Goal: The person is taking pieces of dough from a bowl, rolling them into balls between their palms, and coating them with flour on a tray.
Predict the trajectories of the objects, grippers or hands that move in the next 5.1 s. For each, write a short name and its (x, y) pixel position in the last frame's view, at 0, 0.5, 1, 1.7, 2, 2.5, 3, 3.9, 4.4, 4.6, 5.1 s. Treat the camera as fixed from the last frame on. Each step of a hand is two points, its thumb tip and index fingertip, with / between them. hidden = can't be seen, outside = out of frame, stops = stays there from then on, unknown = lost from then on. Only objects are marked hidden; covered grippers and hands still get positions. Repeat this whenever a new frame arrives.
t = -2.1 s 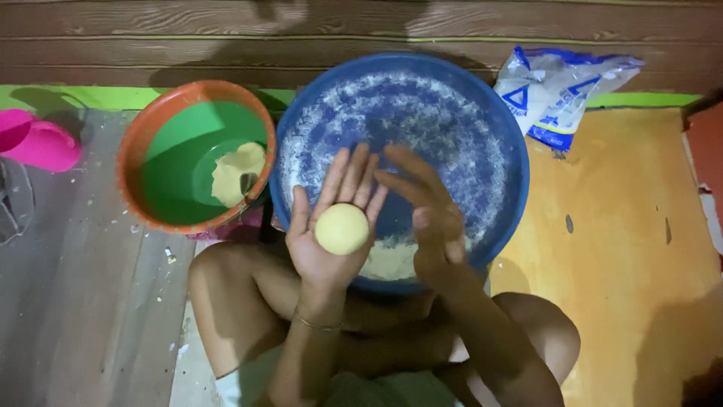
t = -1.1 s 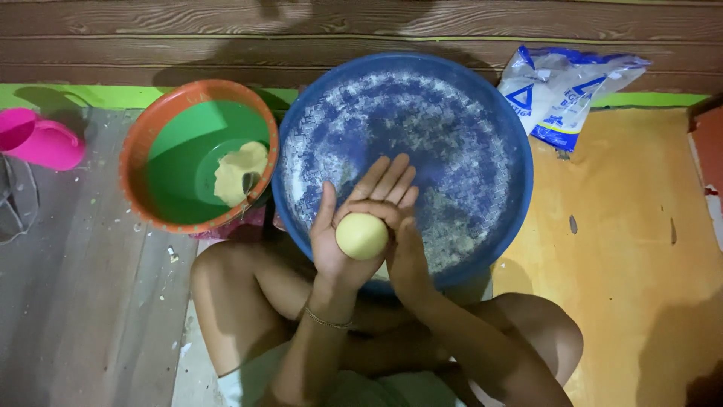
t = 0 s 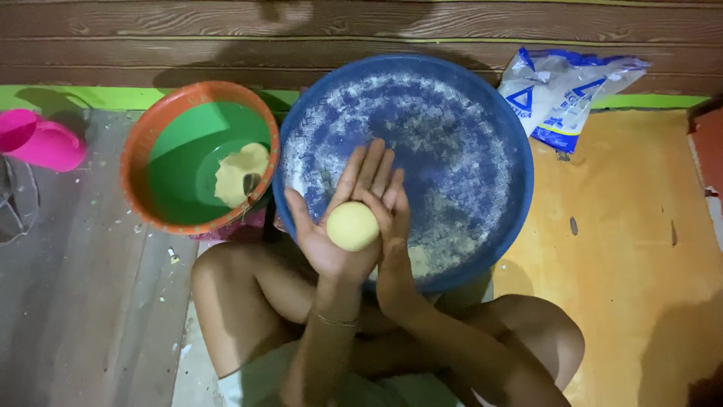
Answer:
pale yellow dough ball: (352, 226) (346, 216) (342, 214) (352, 218) (358, 224) (368, 232) (380, 239) (396, 249) (399, 250) (399, 252) (395, 240)
left hand: (285, 187)/(364, 144) (266, 201)/(333, 138) (266, 208)/(331, 142) (270, 209)/(342, 144) (285, 197)/(363, 145) (308, 187)/(388, 158) (312, 195)/(396, 171) (338, 201)/(403, 200) (341, 185)/(419, 182) (350, 189)/(417, 183) (367, 197)/(413, 186)
right hand: (398, 239)/(368, 191) (370, 245)/(376, 193) (368, 258)/(376, 200) (380, 244)/(378, 191) (400, 236)/(368, 191) (421, 215)/(379, 188) (448, 209)/(364, 205) (412, 220)/(365, 235) (388, 233)/(368, 252) (380, 244)/(372, 257) (382, 264)/(371, 266)

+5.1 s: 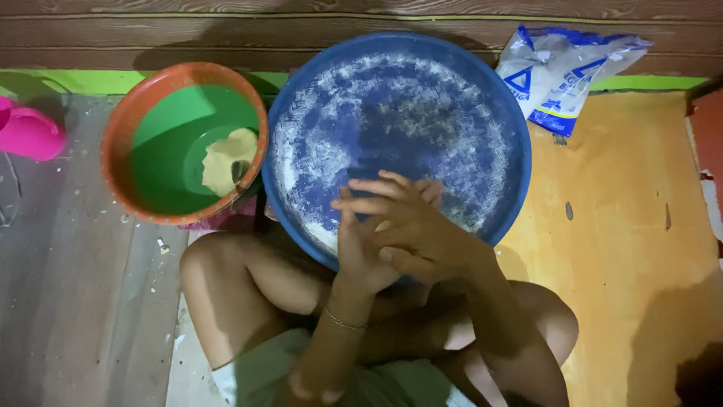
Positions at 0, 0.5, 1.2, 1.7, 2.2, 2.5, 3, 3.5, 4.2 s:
pale yellow dough ball: (387, 232) (358, 226) (351, 241) (360, 228) (356, 226) (354, 225) (351, 224) (322, 213) (308, 139)
left hand: (358, 188)/(406, 175) (288, 195)/(363, 158) (311, 189)/(374, 170) (297, 182)/(365, 164) (298, 192)/(366, 178) (302, 197)/(371, 171) (280, 199)/(347, 161) (239, 191)/(302, 139) (321, 215)/(289, 184)
right hand: (374, 258)/(363, 259) (344, 251)/(348, 210) (370, 268)/(373, 179) (353, 245)/(352, 181) (341, 239)/(331, 211) (325, 220)/(346, 184) (395, 188)/(364, 183) (313, 230)/(333, 193) (299, 149)/(308, 128)

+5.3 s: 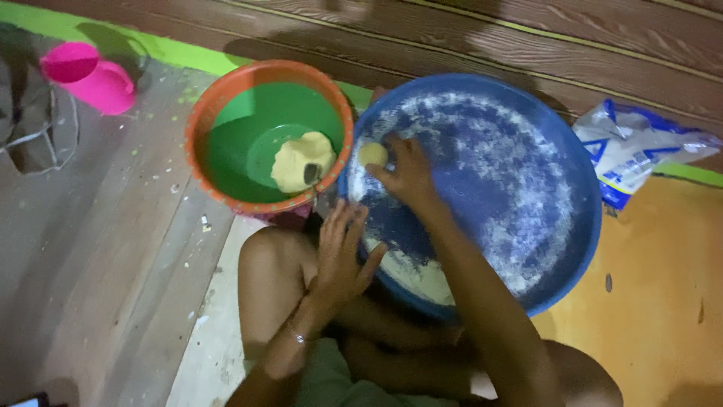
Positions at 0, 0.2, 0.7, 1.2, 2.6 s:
metal spoon: (313, 179) (313, 179) (310, 168) (293, 173) hidden
left hand: (381, 243)/(362, 206) (296, 191)/(294, 185) (293, 180)/(290, 166) (283, 169)/(282, 164) (285, 167)/(284, 172)
right hand: (366, 172)/(384, 144) (337, 174)/(343, 166) (310, 175)/(327, 177) (296, 184)/(314, 186) (296, 174)/(309, 167)

